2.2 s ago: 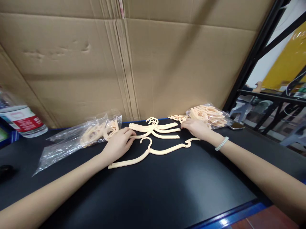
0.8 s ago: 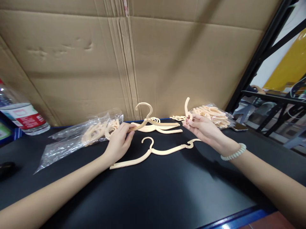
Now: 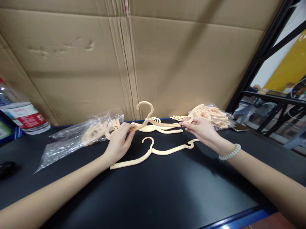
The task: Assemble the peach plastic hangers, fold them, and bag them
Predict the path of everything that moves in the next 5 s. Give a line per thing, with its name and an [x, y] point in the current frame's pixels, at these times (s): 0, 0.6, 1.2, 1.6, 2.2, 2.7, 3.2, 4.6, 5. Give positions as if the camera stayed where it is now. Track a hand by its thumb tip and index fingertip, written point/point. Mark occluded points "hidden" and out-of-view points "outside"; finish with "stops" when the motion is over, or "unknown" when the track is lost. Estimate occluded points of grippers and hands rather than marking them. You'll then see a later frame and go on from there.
peach hanger end piece: [192, 114] [186, 119] [186, 119] [189, 114] [191, 114] [185, 117] [187, 116] [188, 115] [185, 117]
right hand: [182, 123]/[182, 123] [180, 127]/[182, 130] [180, 127]/[184, 129] [180, 127]/[183, 126] [181, 121]/[182, 124] [179, 126]/[183, 127] [179, 124]/[181, 127] [179, 125]/[178, 127] [178, 126]/[181, 128]

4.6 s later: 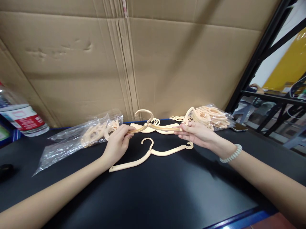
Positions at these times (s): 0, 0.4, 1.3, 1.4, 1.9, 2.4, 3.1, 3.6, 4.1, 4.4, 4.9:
peach plastic hanger: [151, 151] [151, 151] [151, 151] [151, 151] [151, 151] [151, 151] [151, 151] [151, 151] [157, 143] stops
peach plastic hanger: [149, 125] [150, 125] [150, 122] [150, 123] [151, 118] [140, 158] [149, 158] [154, 160] [156, 146] stops
peach hanger end piece: [187, 116] [184, 118] [188, 116] [188, 116] [191, 111] [181, 139] hidden hidden hidden [197, 146] [197, 146]
left hand: [130, 132]/[136, 132] [130, 133]/[136, 132] [130, 134]/[136, 133] [131, 134]/[137, 133] [137, 132]/[140, 133] [136, 162]/[130, 165] [135, 167]/[139, 169] [145, 169]/[147, 167] [148, 151]/[148, 151] [148, 153]/[148, 149] [138, 135]/[140, 134]
right hand: [178, 126]/[178, 128] [178, 126]/[181, 129] [177, 127]/[182, 128] [177, 126]/[182, 127] [186, 117]/[183, 118] [202, 110]/[201, 114] [176, 149]/[178, 151] [186, 167]/[175, 148] [182, 150]/[182, 148] [183, 131]/[180, 131] [192, 122]/[188, 122]

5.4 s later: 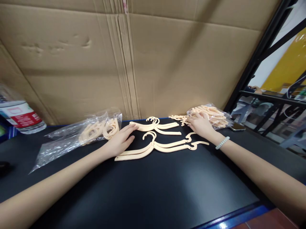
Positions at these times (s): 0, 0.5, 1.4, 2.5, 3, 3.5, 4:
peach plastic hanger: [154, 129] [153, 130] [150, 116] [151, 122] [154, 126] [151, 117] [148, 114]
peach hanger end piece: hidden [193, 115] [184, 111] [187, 119] [187, 118] [189, 115] [193, 113]
left hand: [134, 136]/[138, 128] [134, 136]/[135, 135] [134, 131]/[138, 129] stops
right hand: [189, 123]/[187, 123] [194, 117]/[192, 120] [182, 122]/[186, 122] [183, 125]/[187, 127] [179, 128]/[186, 128] [180, 122]/[183, 122] [185, 116]/[184, 115]

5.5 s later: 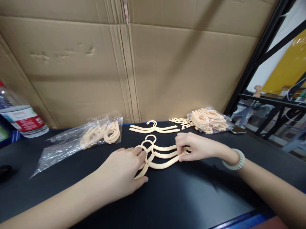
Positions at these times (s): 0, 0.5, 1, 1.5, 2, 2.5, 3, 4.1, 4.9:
peach plastic hanger: [154, 153] [156, 151] [157, 144] stops
peach plastic hanger: [148, 163] [156, 155] [156, 147] [157, 147] [157, 147] [157, 147] [157, 147] [159, 148] [161, 152]
peach plastic hanger: [154, 128] [154, 128] [154, 128] [154, 128] [154, 128] [154, 128] [154, 128] [160, 113] [162, 114]
left hand: [143, 176]/[140, 170] [144, 164]/[144, 166] [146, 154]/[146, 152] [145, 154]/[147, 153] [145, 153]/[147, 154] [146, 153]/[147, 155] [145, 153]/[147, 155] [143, 149]/[146, 145] [137, 141]/[141, 131]
right hand: [179, 161]/[182, 159] [188, 160]/[191, 157] [182, 148]/[188, 146] [176, 137]/[183, 141] [181, 129]/[178, 132] [177, 137]/[172, 134] [176, 134]/[171, 130] [183, 119]/[182, 121] [186, 117]/[191, 118]

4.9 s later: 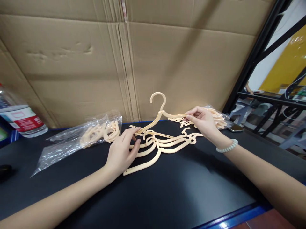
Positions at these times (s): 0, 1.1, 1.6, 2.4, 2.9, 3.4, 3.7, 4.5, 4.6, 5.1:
peach plastic hanger: [161, 113] [149, 123] [143, 119] [143, 119] [150, 126] stops
peach hanger end piece: hidden hidden hidden hidden hidden hidden [189, 110] [191, 113] [190, 113] [191, 115]
left hand: [137, 139]/[140, 130] [137, 139]/[140, 138] [135, 136]/[138, 135] [135, 137]/[139, 135] [140, 140]/[144, 139] [140, 140]/[144, 139] [140, 141]/[144, 139] [139, 141]/[142, 141] stops
right hand: [184, 116]/[190, 116] [176, 124]/[179, 122] [173, 133]/[171, 130] [179, 119]/[175, 117] [191, 122]/[188, 123] [187, 121]/[186, 124] [191, 111]/[190, 113] [187, 114]/[189, 117] [186, 113]/[191, 119] [186, 112]/[190, 117]

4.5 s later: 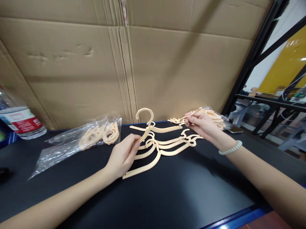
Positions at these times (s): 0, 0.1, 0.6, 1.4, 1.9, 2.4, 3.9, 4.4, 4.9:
peach plastic hanger: [149, 128] [149, 128] [150, 128] [150, 128] [151, 131] [152, 131] [155, 138] [162, 147] [162, 157]
peach hanger end piece: [190, 115] [190, 114] [190, 117] [190, 120] [188, 121] [188, 121] [196, 120] [207, 125] [203, 148]
left hand: [139, 143]/[142, 143] [139, 143]/[142, 143] [139, 143]/[142, 144] [139, 143]/[142, 144] [139, 144]/[142, 145] [139, 145]/[142, 145] [142, 146]/[138, 150] [150, 172]/[149, 175] [152, 174]/[152, 178]
right hand: [186, 116]/[189, 118] [186, 115]/[191, 121] [185, 113]/[189, 118] [184, 124]/[185, 124] [186, 129]/[187, 126] [185, 130]/[188, 129] [197, 110]/[198, 117] [206, 104]/[210, 117] [188, 143]/[188, 140]

